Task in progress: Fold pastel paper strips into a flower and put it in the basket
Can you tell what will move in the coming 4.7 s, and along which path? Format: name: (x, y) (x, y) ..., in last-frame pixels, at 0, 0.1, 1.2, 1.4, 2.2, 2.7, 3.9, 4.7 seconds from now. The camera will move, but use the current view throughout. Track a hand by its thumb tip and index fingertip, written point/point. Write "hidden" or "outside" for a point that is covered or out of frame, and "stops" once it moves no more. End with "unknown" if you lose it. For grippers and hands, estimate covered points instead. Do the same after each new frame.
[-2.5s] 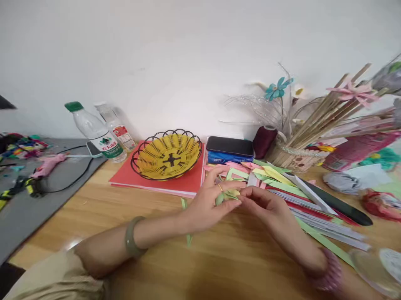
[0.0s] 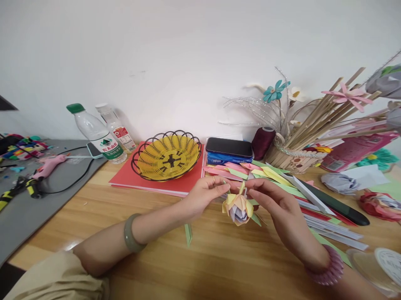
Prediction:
pastel paper flower: (238, 208) (234, 208) (235, 201) (237, 200) (237, 196) (237, 194) (238, 215) (239, 217)
left hand: (235, 185)/(236, 190) (235, 187)/(235, 191) (238, 202)/(238, 198) (237, 204)/(238, 204) (235, 203)/(238, 198) (234, 202)/(231, 206) (237, 205)/(230, 200) (237, 206)/(231, 202)
right hand: (248, 189)/(242, 187) (241, 193)/(237, 192) (246, 206)/(239, 198) (249, 207)/(238, 198) (249, 204)/(241, 195) (249, 205)/(244, 201) (241, 201)/(239, 206) (240, 204)/(242, 207)

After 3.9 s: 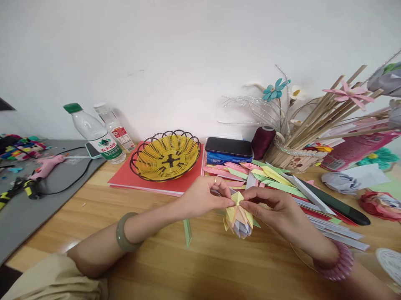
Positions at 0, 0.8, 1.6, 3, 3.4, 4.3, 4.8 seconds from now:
pastel paper flower: (238, 216) (239, 218) (236, 219) (233, 188) stops
left hand: (236, 206)/(230, 201) (237, 206)/(231, 202) (233, 207)/(228, 203) (229, 202)/(235, 204) (223, 200)/(232, 204) stops
right hand: (241, 202)/(239, 207) (240, 204)/(242, 208) (238, 205)/(242, 211) (242, 195)/(244, 200) (243, 194)/(246, 203) (245, 194)/(246, 199) (246, 194)/(247, 199)

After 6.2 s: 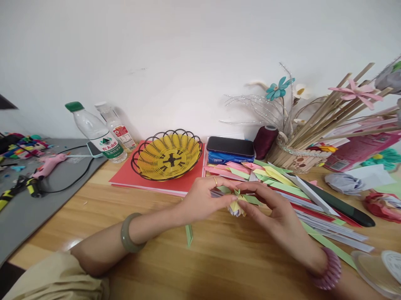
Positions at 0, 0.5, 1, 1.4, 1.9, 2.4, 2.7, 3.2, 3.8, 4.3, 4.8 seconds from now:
pastel paper flower: (236, 204) (236, 205) (239, 213) (237, 215) (236, 217) (242, 210) (235, 193) (235, 197) (232, 194) (240, 198) (237, 209)
left hand: (237, 197)/(240, 188) (238, 199)/(237, 194) (236, 199)/(234, 199) (235, 200)/(232, 200) (232, 201)/(231, 201) (246, 221)/(253, 190) (232, 197)/(244, 181) (227, 199)/(243, 184) (241, 206)/(242, 183) (243, 211)/(241, 187) (238, 198)/(239, 196)
right hand: (241, 201)/(234, 188) (241, 199)/(239, 197) (242, 199)/(244, 202) (242, 200)/(242, 204) (242, 201)/(244, 205) (254, 200)/(251, 199) (255, 190)/(252, 196) (244, 198)/(248, 211) (249, 192)/(255, 210) (250, 188)/(249, 191) (242, 199)/(244, 204)

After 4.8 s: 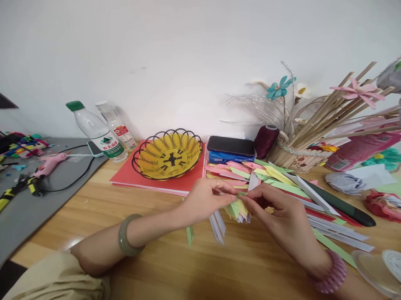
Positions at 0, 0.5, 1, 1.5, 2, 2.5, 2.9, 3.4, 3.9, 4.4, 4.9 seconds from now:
pastel paper flower: (238, 208) (236, 208) (234, 209) (233, 206) (232, 203) (233, 207) (235, 211) (234, 214) stops
left hand: (239, 197)/(240, 195) (241, 202)/(239, 195) (235, 204)/(241, 198) (233, 202)/(238, 196) (232, 200)/(237, 193) (232, 200)/(238, 191) (235, 200)/(236, 198) (236, 203)/(231, 198) (235, 202)/(230, 198) (237, 205)/(230, 200) (236, 196)/(231, 196)
right hand: (243, 198)/(244, 203) (240, 197)/(239, 191) (240, 200)/(232, 196) (241, 203)/(230, 194) (240, 202)/(232, 193) (240, 201)/(232, 192) (241, 199)/(240, 203) (238, 201)/(238, 204) (238, 200)/(241, 206) stops

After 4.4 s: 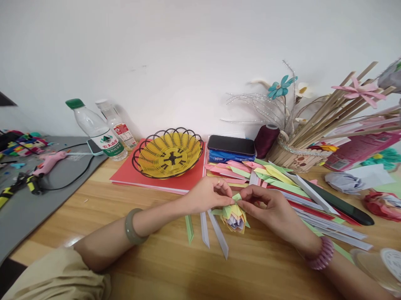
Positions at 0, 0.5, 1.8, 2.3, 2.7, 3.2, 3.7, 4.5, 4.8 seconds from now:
pastel paper flower: (234, 215) (236, 214) (232, 195) (231, 198) (235, 189) (235, 191) (234, 203) (236, 206) (240, 214)
left hand: (237, 204)/(230, 199) (237, 195)/(232, 195) (249, 216)/(247, 178) (247, 219)/(246, 179) (246, 205)/(239, 170) (229, 172)/(238, 180) (237, 197)/(241, 190) (238, 197)/(234, 195) (241, 197)/(239, 194)
right hand: (237, 200)/(241, 205) (243, 200)/(243, 204) (244, 198)/(250, 211) (244, 202)/(249, 216) (250, 191)/(245, 187) (240, 197)/(240, 185) (244, 196)/(236, 186) (244, 198)/(244, 203) (243, 199)/(244, 200)

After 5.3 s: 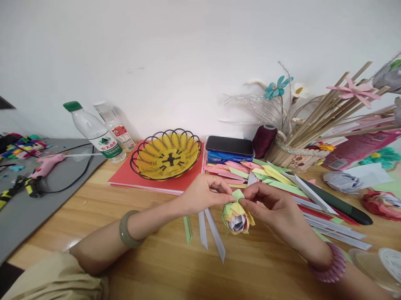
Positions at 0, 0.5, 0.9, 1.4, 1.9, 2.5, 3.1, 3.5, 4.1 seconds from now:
pastel paper flower: (237, 215) (236, 216) (233, 219) (233, 215) (232, 208) (233, 209) (239, 207) (240, 204) (227, 190)
left hand: (237, 200)/(233, 199) (236, 202)/(231, 199) (233, 204)/(230, 202) (235, 195)/(236, 198) (237, 212)/(246, 201) (237, 209)/(246, 202) (242, 214)/(251, 190) (243, 219)/(244, 183) (242, 206)/(232, 169)
right hand: (240, 199)/(243, 202) (238, 200)/(243, 202) (236, 203)/(236, 207) (244, 201)/(239, 204) (243, 197)/(236, 195) (244, 199)/(241, 201) (250, 198)/(242, 196) (256, 206)/(246, 201) (240, 199)/(240, 203)

